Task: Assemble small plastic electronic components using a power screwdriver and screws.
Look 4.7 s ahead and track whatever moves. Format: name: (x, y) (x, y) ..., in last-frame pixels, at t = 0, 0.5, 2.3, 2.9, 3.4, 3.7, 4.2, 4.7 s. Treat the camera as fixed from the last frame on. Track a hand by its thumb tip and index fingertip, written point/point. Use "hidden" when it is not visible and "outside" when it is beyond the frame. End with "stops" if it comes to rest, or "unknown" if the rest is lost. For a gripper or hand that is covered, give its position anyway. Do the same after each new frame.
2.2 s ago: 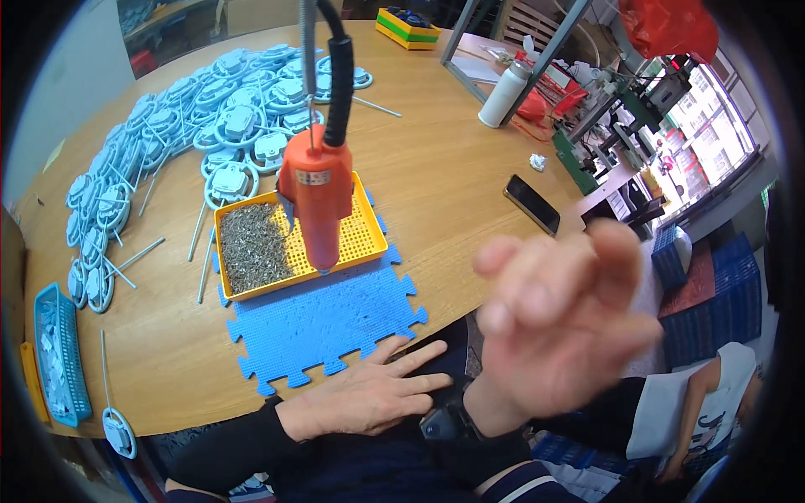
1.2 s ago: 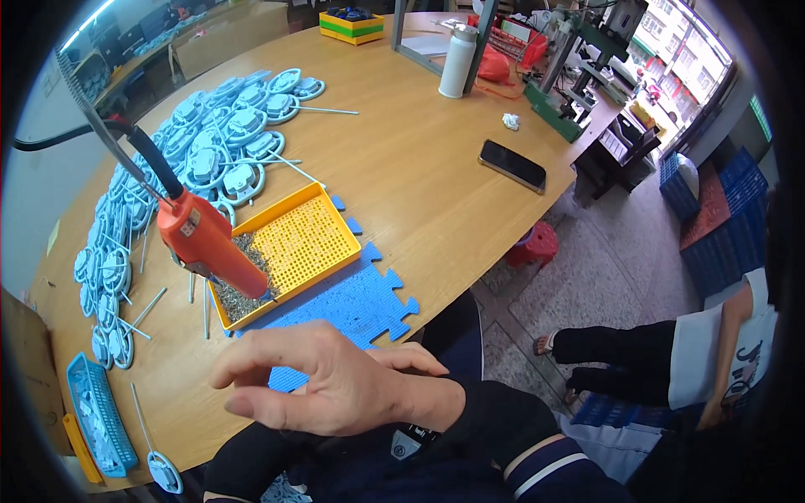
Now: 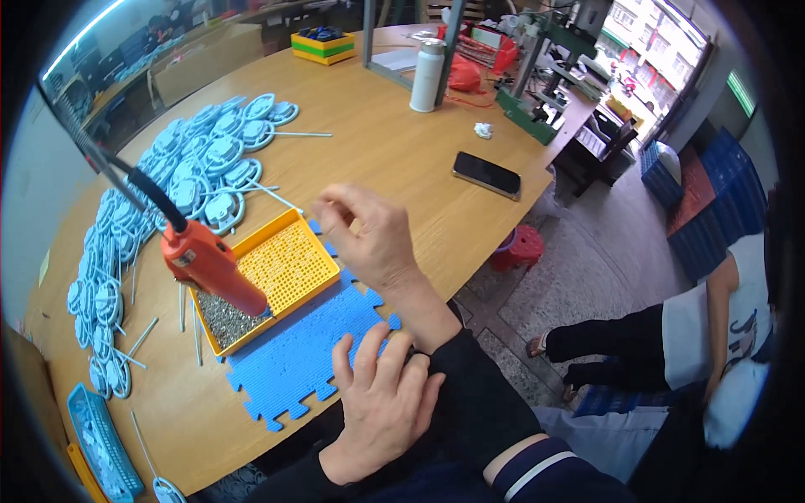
left hand: (432, 380)/(422, 364) (456, 410)/(460, 403) (410, 373)/(397, 361) (410, 362)/(409, 351) (384, 346)/(423, 341) (410, 335)/(427, 327) (420, 363)/(428, 364) (384, 410)/(394, 392)
right hand: (325, 201)/(330, 198) (299, 217)/(313, 216) (274, 235)/(286, 230) (271, 244)/(276, 243) (251, 313)/(254, 305) (264, 329)/(251, 306) (274, 363)/(258, 342) (263, 373)/(252, 351)

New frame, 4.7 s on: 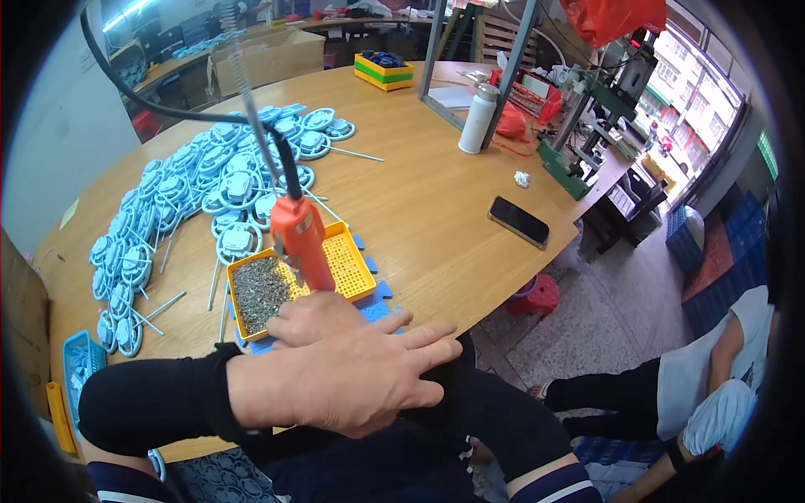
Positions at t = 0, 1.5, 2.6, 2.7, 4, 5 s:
left hand: (400, 407)/(413, 392) (391, 389)/(416, 372) (446, 385)/(442, 366) (449, 391)/(445, 374) (391, 356)/(392, 350) (440, 408)/(425, 348)
right hand: (288, 361)/(282, 340) (355, 211)/(335, 213) (373, 188)/(375, 190) (373, 189)/(377, 191) (362, 205)/(356, 207) (435, 207)/(421, 208)

